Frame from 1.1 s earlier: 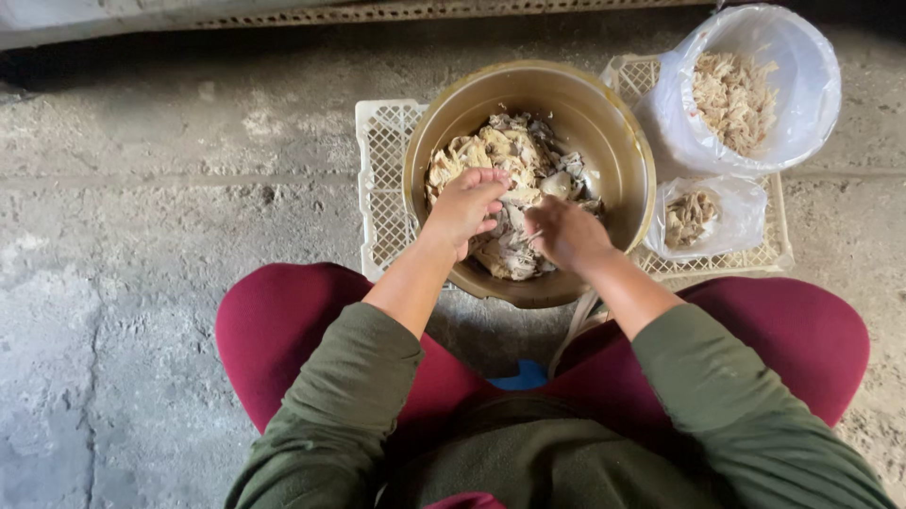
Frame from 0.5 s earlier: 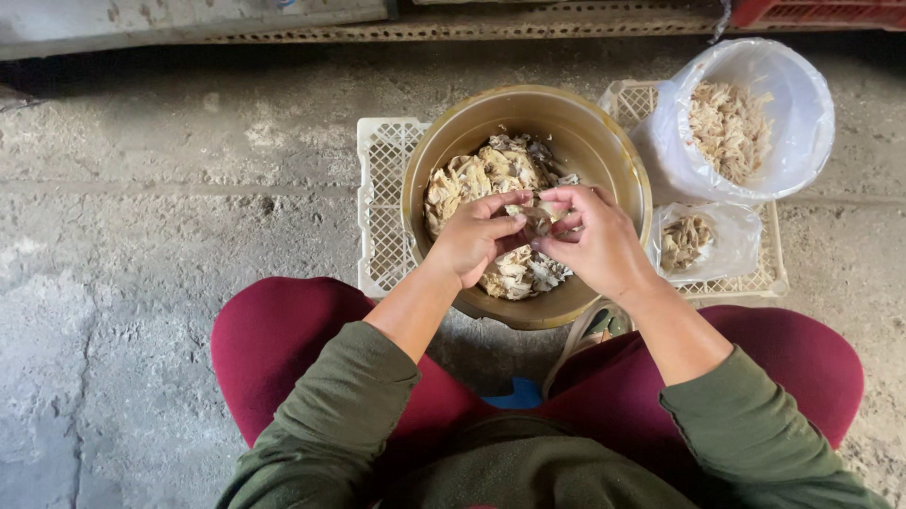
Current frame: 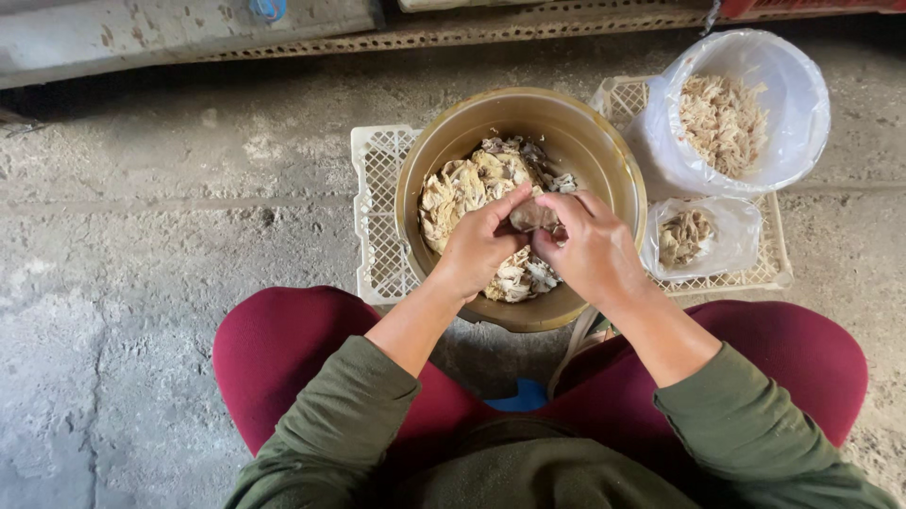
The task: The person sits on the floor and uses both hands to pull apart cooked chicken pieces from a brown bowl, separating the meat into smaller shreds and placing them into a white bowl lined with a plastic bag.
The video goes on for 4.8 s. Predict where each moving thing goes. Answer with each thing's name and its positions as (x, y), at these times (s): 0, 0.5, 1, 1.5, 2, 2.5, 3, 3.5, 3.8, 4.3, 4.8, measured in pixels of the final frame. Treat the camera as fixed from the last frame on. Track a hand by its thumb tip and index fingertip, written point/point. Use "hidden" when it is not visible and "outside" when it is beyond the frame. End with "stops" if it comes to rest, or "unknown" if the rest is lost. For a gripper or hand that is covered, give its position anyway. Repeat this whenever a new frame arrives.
pale cooked chicken piece: (532, 215) (525, 200) (527, 195) (538, 195) (553, 192) (558, 201) (558, 217) (559, 205) stops
left hand: (526, 238)/(528, 183) (519, 224)/(530, 177) (517, 217)/(522, 165) (531, 223)/(532, 170) (549, 220)/(546, 169) (552, 230)/(559, 180) (554, 241)/(560, 177) (550, 235)/(551, 211) (540, 226)/(539, 225) (544, 228)/(550, 211) (542, 222)/(541, 200)
right hand: (540, 232)/(542, 198) (548, 213)/(543, 191) (544, 224)/(552, 184) (552, 225)/(560, 193) (567, 220)/(573, 195) (575, 227)/(574, 186) (575, 234)/(572, 202) (578, 225)/(574, 204) (568, 229)/(567, 199) (567, 223)/(565, 197) (570, 215)/(561, 194)

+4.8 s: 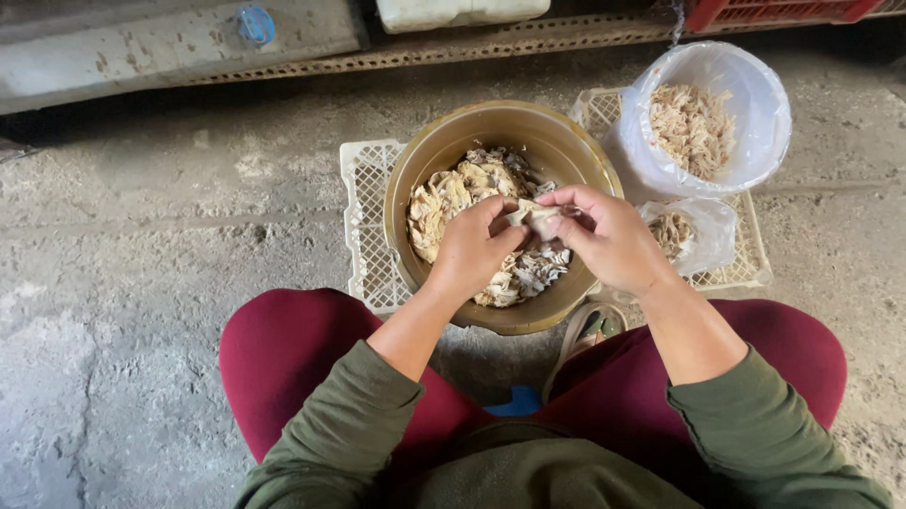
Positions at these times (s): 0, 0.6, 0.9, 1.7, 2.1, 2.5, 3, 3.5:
pale cooked chicken piece: (535, 216) (564, 203) (564, 221) (597, 201) (552, 217) (522, 231) (527, 230) (533, 234)
grayish chicken skin scrap: hidden (511, 212) (520, 213) (475, 178) (502, 151) stops
left hand: (521, 229)/(520, 209) (513, 215)/(520, 221) (524, 223)/(526, 220) (459, 166)/(475, 165) (495, 205)/(508, 207) (502, 220)/(525, 211) (525, 238)/(529, 217) (531, 247)/(533, 230)
right hand: (547, 222)/(538, 202) (563, 212)/(558, 195) (534, 242)/(542, 220) (590, 206)/(594, 193) (558, 225)/(547, 209) (539, 247)/(524, 213) (551, 241)/(548, 223) (547, 248)/(546, 234)

